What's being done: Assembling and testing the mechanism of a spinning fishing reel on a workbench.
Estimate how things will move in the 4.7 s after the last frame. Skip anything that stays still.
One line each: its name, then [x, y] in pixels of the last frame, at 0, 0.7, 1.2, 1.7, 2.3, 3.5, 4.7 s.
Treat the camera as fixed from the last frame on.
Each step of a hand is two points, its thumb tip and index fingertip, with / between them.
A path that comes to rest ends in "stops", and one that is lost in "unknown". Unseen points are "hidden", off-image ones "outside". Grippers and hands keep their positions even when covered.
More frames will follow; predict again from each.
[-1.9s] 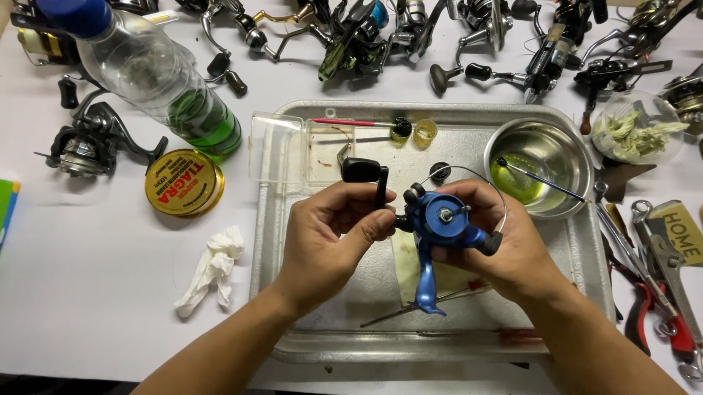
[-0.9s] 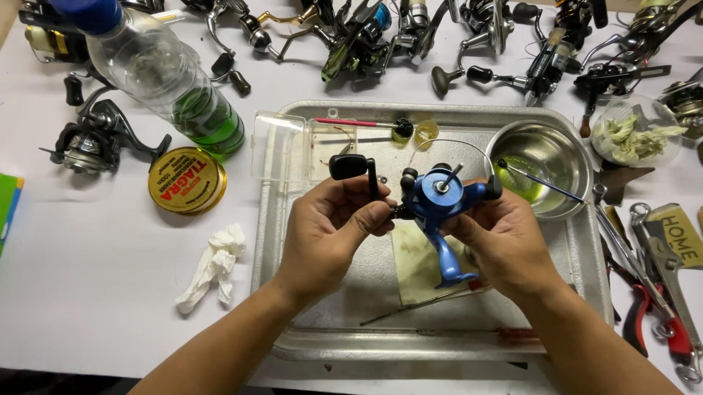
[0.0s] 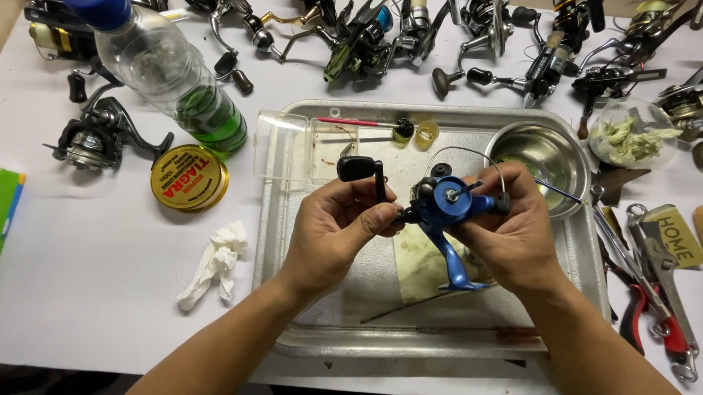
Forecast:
blue spinning fishing reel: [439, 211] [445, 228] [447, 232] [446, 252] [397, 254] [425, 242] [438, 248]
left hand: [391, 211]/[392, 193] [402, 222]/[405, 197] [398, 222]/[402, 211] [378, 231]/[397, 226] [345, 244]/[375, 211] [384, 232]/[394, 224] [392, 248]/[410, 247]
right hand: [448, 222]/[478, 192] [422, 257]/[430, 194] [436, 249]/[437, 192] [452, 257]/[455, 221] [426, 242]/[414, 244] [445, 229]/[423, 231] [460, 241]/[434, 205]

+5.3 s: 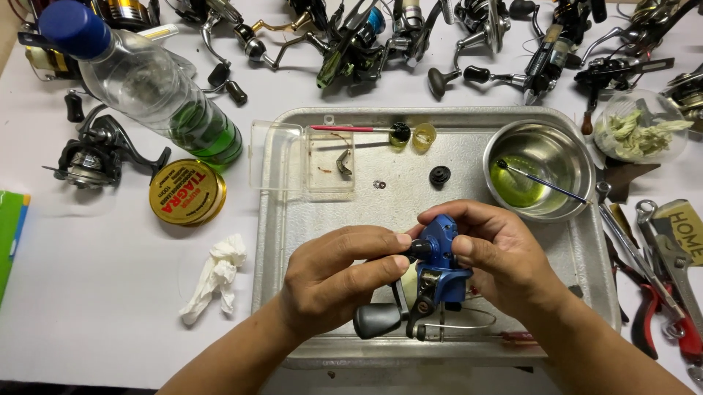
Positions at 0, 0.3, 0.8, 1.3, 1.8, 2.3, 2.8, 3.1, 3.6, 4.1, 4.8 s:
blue spinning fishing reel: [437, 263] [437, 262] [436, 264] [427, 251] [424, 248] [423, 246] [421, 243] [422, 244] [423, 240] [433, 254] [443, 250]
left hand: [392, 269]/[403, 261] [392, 268]/[401, 260] [405, 255]/[419, 239] [395, 248]/[404, 232] [397, 247]/[403, 230] [398, 245]/[401, 228] [397, 244]/[400, 226] [401, 246]/[401, 229] [403, 250]/[400, 228] [412, 258]/[406, 230] [405, 249]/[402, 235]
right hand: [456, 244]/[423, 220] [452, 244]/[422, 218] [453, 248]/[427, 218] [451, 220]/[432, 241] [444, 241]/[437, 227] [441, 256]/[440, 223] [441, 253]/[457, 230] [443, 252]/[466, 237] [441, 251]/[426, 206] [449, 240]/[420, 213] [455, 231]/[429, 212]

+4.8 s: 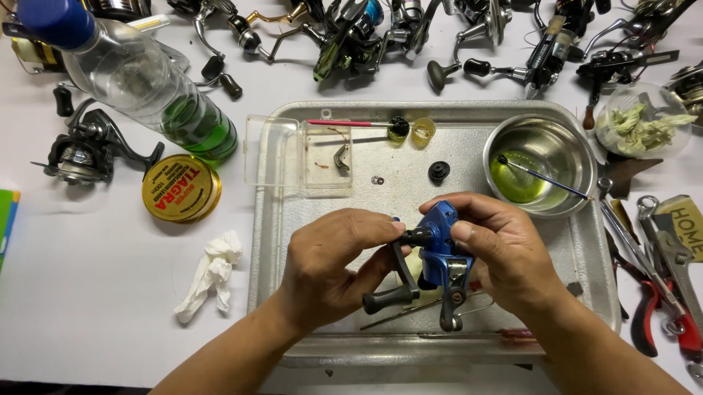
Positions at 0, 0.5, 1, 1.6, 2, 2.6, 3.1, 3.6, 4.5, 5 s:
blue spinning fishing reel: [442, 248] [443, 252] [431, 250] [420, 240] [421, 241] [429, 234] [456, 240] [442, 244] [447, 243] [448, 244]
left hand: [403, 247]/[401, 233] [401, 249]/[406, 236] [407, 251]/[410, 235] [395, 237]/[401, 224] [394, 237]/[404, 219] [411, 226]/[431, 174] [429, 231]/[463, 198] [424, 237]/[456, 209] [425, 236]/[456, 206] [426, 241]/[457, 213]
right hand: [454, 228]/[428, 209] [448, 237]/[434, 211] [446, 235]/[423, 211] [444, 219]/[440, 220] [443, 211]/[459, 238] [451, 222]/[440, 208] [471, 214]/[465, 207] [483, 200]/[452, 217] [476, 203]/[457, 199] [486, 192]/[465, 213]

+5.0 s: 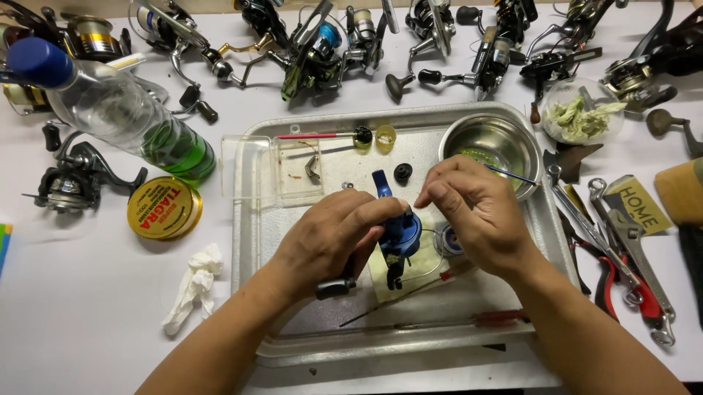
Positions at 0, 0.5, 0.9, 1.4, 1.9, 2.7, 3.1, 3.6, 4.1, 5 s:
blue spinning fishing reel: [399, 230] [399, 232] [400, 236] [400, 237] [395, 235] [395, 230] [399, 226] [400, 223] [410, 223] [416, 184]
left hand: [379, 230]/[404, 202] [379, 228]/[405, 201] [381, 233]/[407, 209] [386, 230]/[411, 202] [381, 226]/[409, 204] [376, 226]/[410, 210] [385, 223]/[416, 206] [386, 221]/[419, 204] [398, 247]/[439, 244] [366, 214]/[359, 183]
right hand: [431, 183]/[418, 204] [431, 191]/[405, 192] [407, 222]/[406, 210] [410, 207]/[414, 216] [403, 216]/[400, 205] [406, 212]/[401, 202] [411, 203]/[403, 197] [413, 201]/[407, 197] [427, 190]/[396, 183] [472, 224]/[461, 183]

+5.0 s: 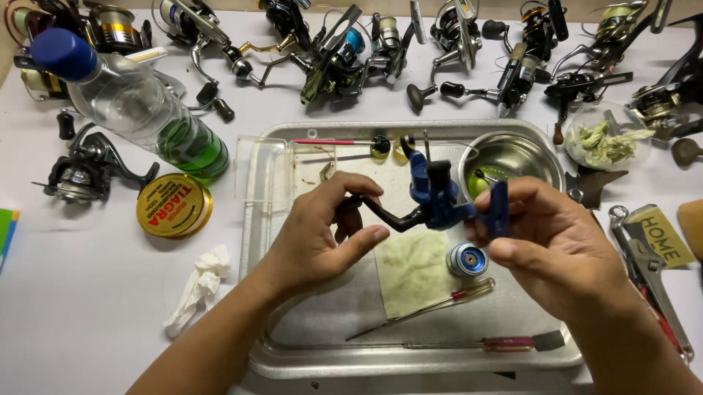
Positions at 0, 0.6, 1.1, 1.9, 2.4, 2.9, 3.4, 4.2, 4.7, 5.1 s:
blue spinning fishing reel: [439, 203] [447, 194] [463, 189] [435, 199] [426, 201] [422, 217] [420, 241] [298, 159] [205, 147] [202, 160]
thin red-handled brush: [334, 143] [334, 143] [334, 143] [334, 143] [334, 143] [334, 143] [334, 143] [334, 143] [334, 143] [317, 141]
left hand: [385, 230]/[379, 197] [377, 215]/[367, 202] [416, 261]/[382, 259] [417, 268]/[382, 265] [429, 308]/[387, 294] [364, 238]/[330, 252] [395, 251]/[420, 217] [318, 184]/[300, 154] [221, 150]/[201, 135] [231, 165]/[193, 143]
right hand: [496, 250]/[487, 205] [517, 230]/[500, 245] [550, 218]/[524, 238] [482, 234]/[469, 257] [501, 219]/[484, 249] [512, 241]/[502, 273] [526, 244]/[515, 275] [525, 183]/[524, 168] [402, 136]/[407, 136] [333, 134]/[324, 128]

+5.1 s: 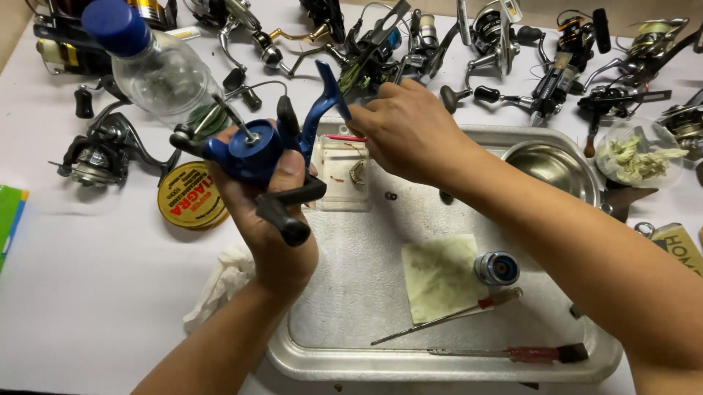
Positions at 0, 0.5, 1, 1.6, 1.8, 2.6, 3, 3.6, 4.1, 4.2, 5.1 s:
blue spinning fishing reel: [259, 154] [302, 162] [392, 204] [425, 238] [424, 236] [429, 253] [431, 255] stops
thin red-handled brush: [354, 138] [390, 87] [653, 51] [610, 70] outside [530, 296] [525, 293] [536, 295] [527, 295] [535, 297] [557, 289]
left hand: [289, 160]/[251, 135] [331, 174]/[297, 146] [419, 221]/[390, 189] [448, 265]/[425, 230] [444, 258]/[423, 230] [452, 273]/[420, 240] [455, 277]/[423, 238] [453, 278]/[424, 241] [454, 276]/[427, 241] stops
right hand: [372, 133]/[362, 125] [409, 106]/[407, 81] [635, 46]/[661, 38] [612, 69]/[624, 69] outside [525, 311]/[539, 294] [524, 308]/[524, 289] [522, 305]/[538, 287] [521, 300]/[524, 285] [523, 296]/[536, 287] [526, 280]/[549, 278]

